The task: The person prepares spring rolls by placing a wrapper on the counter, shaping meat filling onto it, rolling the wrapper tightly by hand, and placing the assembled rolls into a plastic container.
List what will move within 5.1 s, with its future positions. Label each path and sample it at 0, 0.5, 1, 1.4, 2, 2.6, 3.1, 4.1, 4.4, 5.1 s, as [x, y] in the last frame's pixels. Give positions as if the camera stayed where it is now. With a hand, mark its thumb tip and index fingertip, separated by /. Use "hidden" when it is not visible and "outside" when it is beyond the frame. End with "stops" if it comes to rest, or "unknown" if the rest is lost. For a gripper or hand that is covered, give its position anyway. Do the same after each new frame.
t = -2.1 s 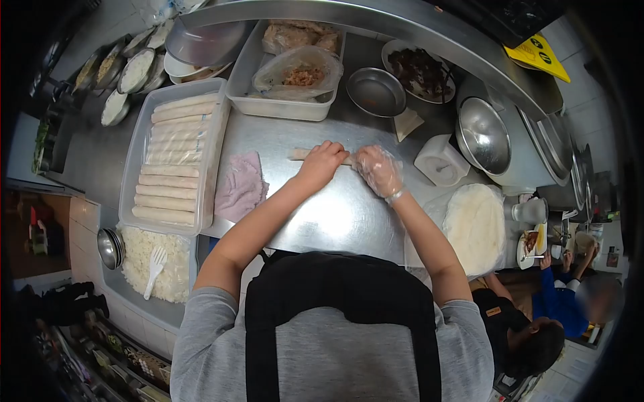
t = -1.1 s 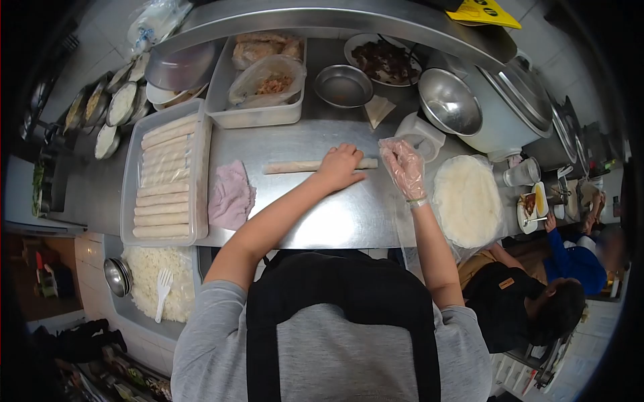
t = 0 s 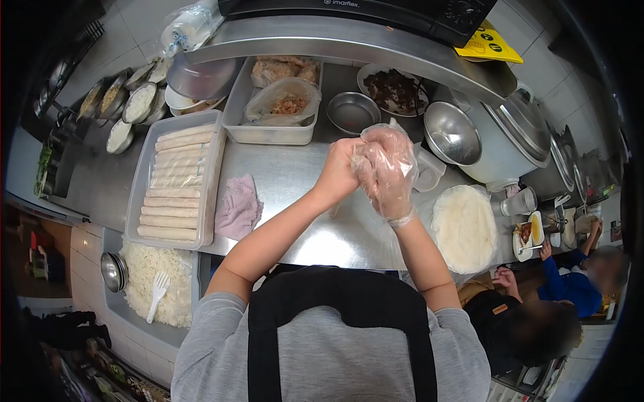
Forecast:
spring roll: [350, 175] [347, 182] [352, 154] [341, 154] [340, 167] [340, 169] [339, 167] [321, 147] [341, 179] [346, 179]
left hand: [379, 162]/[381, 155] [377, 165]/[380, 164] [373, 142]/[370, 93] [373, 150]/[361, 156] [372, 163]/[366, 163] [384, 166]/[384, 160] [376, 165]/[375, 164] [219, 135]/[272, 112] [350, 204]/[354, 203] [362, 176]/[360, 174]
right hand: [358, 164]/[359, 140] [365, 173]/[360, 150] [350, 175]/[335, 169] [370, 166]/[365, 146] [352, 168]/[350, 150] [348, 182]/[347, 153] [343, 185]/[343, 155] [381, 142]/[368, 131] [370, 159]/[355, 146] [351, 202]/[352, 175]

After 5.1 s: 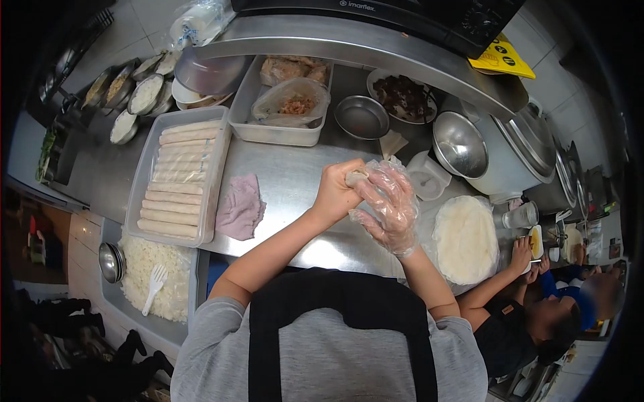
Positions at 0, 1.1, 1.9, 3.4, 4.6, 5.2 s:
spring roll: [352, 186] [338, 170] [345, 175] [327, 201] [200, 214] [173, 177]
left hand: [369, 184]/[367, 181] [372, 182]/[378, 161] [376, 180]/[368, 177] [354, 192]/[348, 195] [160, 200]/[203, 198] [165, 174]/[169, 170]
right hand: [357, 210]/[359, 184] [346, 189]/[347, 160] [366, 186]/[361, 160] [335, 213]/[330, 189] [231, 196]/[219, 182] [190, 172]/[192, 166]

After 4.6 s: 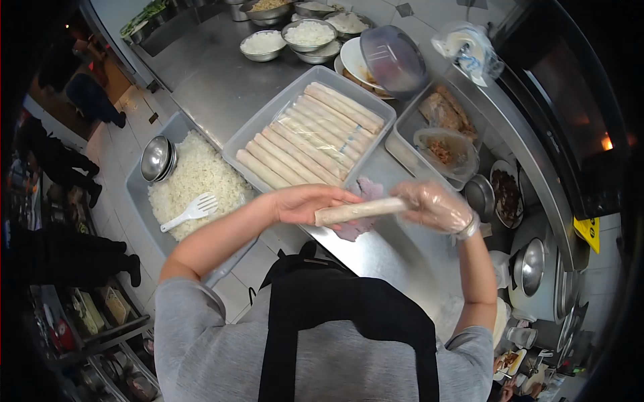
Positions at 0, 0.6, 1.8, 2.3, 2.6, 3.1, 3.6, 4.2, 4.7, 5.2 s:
spring roll: [362, 210] [313, 137] stops
round spring roll wrapper: [499, 320] [499, 320] [499, 320] [499, 320] [485, 333] [504, 331] [427, 271] [431, 263] [430, 262] [426, 258]
left hand: [338, 171]/[364, 192] [302, 127]/[305, 124] [481, 395]/[501, 385] [464, 320]/[476, 310] [432, 306]/[440, 294] [443, 292]/[447, 279] [406, 236]/[406, 228] [427, 227]/[428, 223] [399, 263]/[405, 255] [397, 260]/[406, 249]
right hand: [402, 215]/[397, 195] [338, 148]/[339, 141] [479, 304]/[481, 298] [475, 333]/[488, 330] [479, 334]/[486, 334] [511, 329]/[516, 319] [471, 274]/[468, 270] [458, 283]/[464, 278] [452, 282]/[459, 279] [462, 285]/[470, 283]

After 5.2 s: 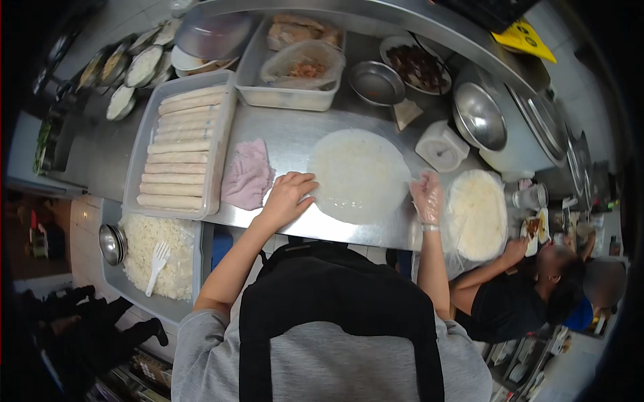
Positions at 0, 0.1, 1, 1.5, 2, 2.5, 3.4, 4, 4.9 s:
clear plastic bag of filling: [302, 66] [302, 66] [309, 68] [311, 71] [302, 64] [297, 65] [287, 65] [302, 64] [294, 65]
left hand: [311, 198]/[315, 181] [303, 190]/[305, 172] [267, 130]/[267, 118] [312, 53]/[302, 37] [305, 35]/[305, 32] [287, 46]/[290, 41] [281, 50]/[278, 51] [290, 45]/[297, 46] [272, 53]/[275, 54]
right hand: [414, 181]/[422, 174] [406, 157]/[412, 151] [315, 82]/[312, 62] [325, 65]/[325, 63] [309, 63]/[310, 50] [302, 54]/[307, 54] [299, 60]/[304, 60] [301, 42]/[304, 48] [300, 69]/[305, 62]

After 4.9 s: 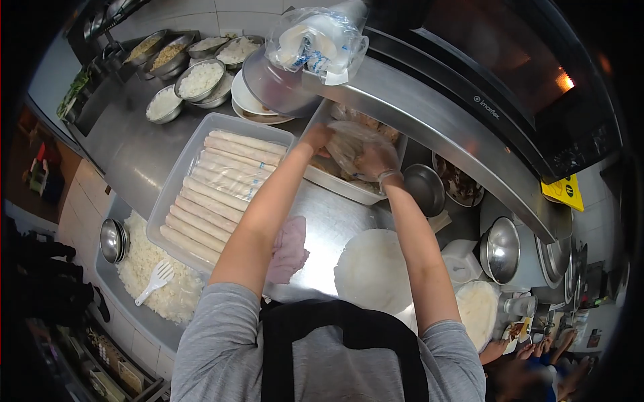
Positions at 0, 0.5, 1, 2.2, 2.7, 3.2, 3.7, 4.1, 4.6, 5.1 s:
clear plastic bag of filling: [354, 149] [361, 159] [361, 161] [357, 157] stops
portion of meat filling: hidden [359, 163] [359, 161] [504, 253] [494, 258] stops
left hand: [337, 127]/[338, 127] [348, 157]/[346, 151] [344, 153]/[340, 151] [282, 256]/[301, 245] [294, 246]/[289, 238] [300, 254]/[306, 237] [299, 253]/[302, 240] [300, 254]/[303, 243] stops
right hand: [359, 156]/[365, 148] [355, 157]/[357, 147] [358, 165]/[364, 153] [499, 258]/[506, 245] [508, 250]/[514, 239] [470, 237]/[467, 238] [358, 162]/[357, 156] [361, 166]/[364, 157] [365, 155]/[366, 153] [456, 217]/[453, 196]

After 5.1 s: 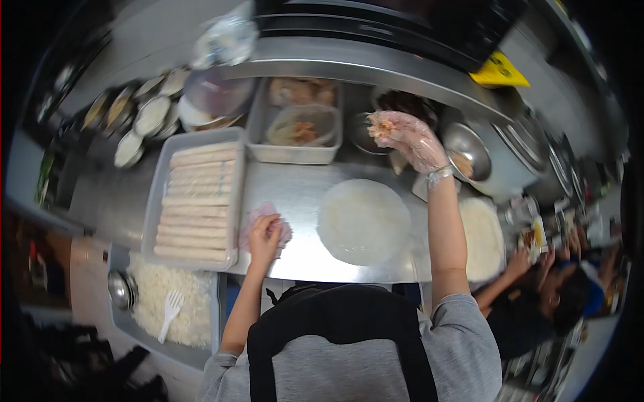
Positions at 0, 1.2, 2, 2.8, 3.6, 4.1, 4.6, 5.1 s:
portion of meat filling: [462, 164] [462, 164] [487, 162] [370, 224] [370, 224] [369, 225] [368, 226] [361, 224]
left hand: [280, 224]/[279, 214] [285, 228]/[284, 211] [451, 157]/[442, 140] [336, 250]/[335, 238] [336, 250]/[335, 238] [337, 250]/[335, 238] [337, 251]/[336, 236] [349, 258]/[351, 247]
right hand: [393, 128]/[383, 113] [487, 154]/[488, 152] [484, 160]/[480, 148] [361, 214]/[358, 196] [369, 229]/[373, 209] [366, 213]/[367, 206] [367, 229]/[365, 207] [357, 232]/[351, 212]

